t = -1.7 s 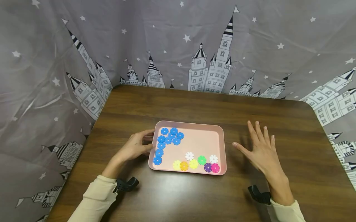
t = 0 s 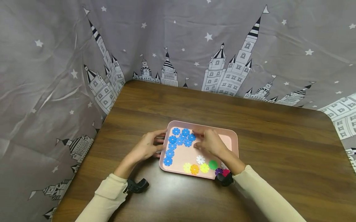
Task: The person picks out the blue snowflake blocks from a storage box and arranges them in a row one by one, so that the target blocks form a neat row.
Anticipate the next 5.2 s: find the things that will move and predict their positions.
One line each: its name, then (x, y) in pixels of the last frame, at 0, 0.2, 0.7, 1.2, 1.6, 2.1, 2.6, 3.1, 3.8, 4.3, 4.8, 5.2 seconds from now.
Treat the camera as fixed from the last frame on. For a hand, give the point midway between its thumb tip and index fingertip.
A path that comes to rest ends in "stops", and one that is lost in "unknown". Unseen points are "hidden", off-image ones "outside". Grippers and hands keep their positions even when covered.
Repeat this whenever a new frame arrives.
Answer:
blue snowflake block: (191, 138) (191, 138) (192, 138) (193, 138) (209, 136) (238, 134) (244, 135) (241, 138) stops
right hand: (186, 138) (185, 137) (185, 136) (186, 136) (203, 133) (232, 132) (237, 132) (234, 136) (235, 133) (221, 128) (203, 134) (193, 135)

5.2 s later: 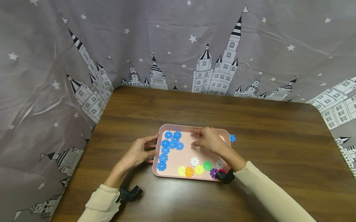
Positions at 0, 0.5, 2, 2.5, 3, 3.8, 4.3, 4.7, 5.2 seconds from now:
blue snowflake block: (177, 135) (177, 135) (175, 136) (205, 128) (240, 128) (243, 139) stops
right hand: (184, 137) (175, 137) (168, 133) (198, 126) (234, 126) (236, 137) (236, 136) (235, 132) (217, 129)

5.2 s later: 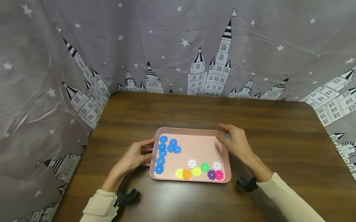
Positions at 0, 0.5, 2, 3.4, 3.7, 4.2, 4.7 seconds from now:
blue snowflake block: (171, 148) (171, 148) (171, 148) (177, 143) (194, 138) (218, 134) (244, 134)
right hand: (212, 130) (195, 136) (165, 148) (170, 141) (186, 138) (210, 133) (237, 133)

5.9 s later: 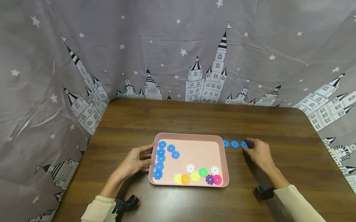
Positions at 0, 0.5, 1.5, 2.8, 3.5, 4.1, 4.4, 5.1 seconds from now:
blue snowflake block: (171, 148) (171, 148) (171, 148) (170, 148) (170, 147) (174, 143) (190, 136) (241, 135)
right hand: (239, 144) (221, 135) (175, 143) (162, 149) (163, 148) (167, 142) (183, 136) (234, 135)

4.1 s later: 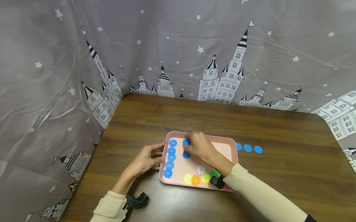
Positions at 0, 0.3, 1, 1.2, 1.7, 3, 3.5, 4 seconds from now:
blue snowflake block: (186, 142) (203, 136) (256, 139) (266, 145) (270, 150) stops
right hand: (179, 141) (195, 136) (249, 138) (258, 142) (261, 147) (218, 142) (194, 149) (181, 154)

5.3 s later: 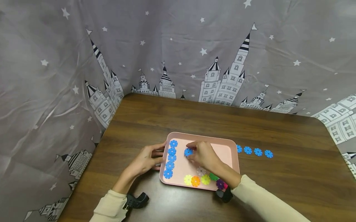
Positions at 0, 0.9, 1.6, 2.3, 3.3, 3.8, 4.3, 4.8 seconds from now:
blue snowflake block: (189, 152) (239, 145) (280, 152) (281, 154) stops
right hand: (180, 152) (231, 142) (271, 149) (272, 151) (268, 148) (241, 138) (210, 138) (193, 138)

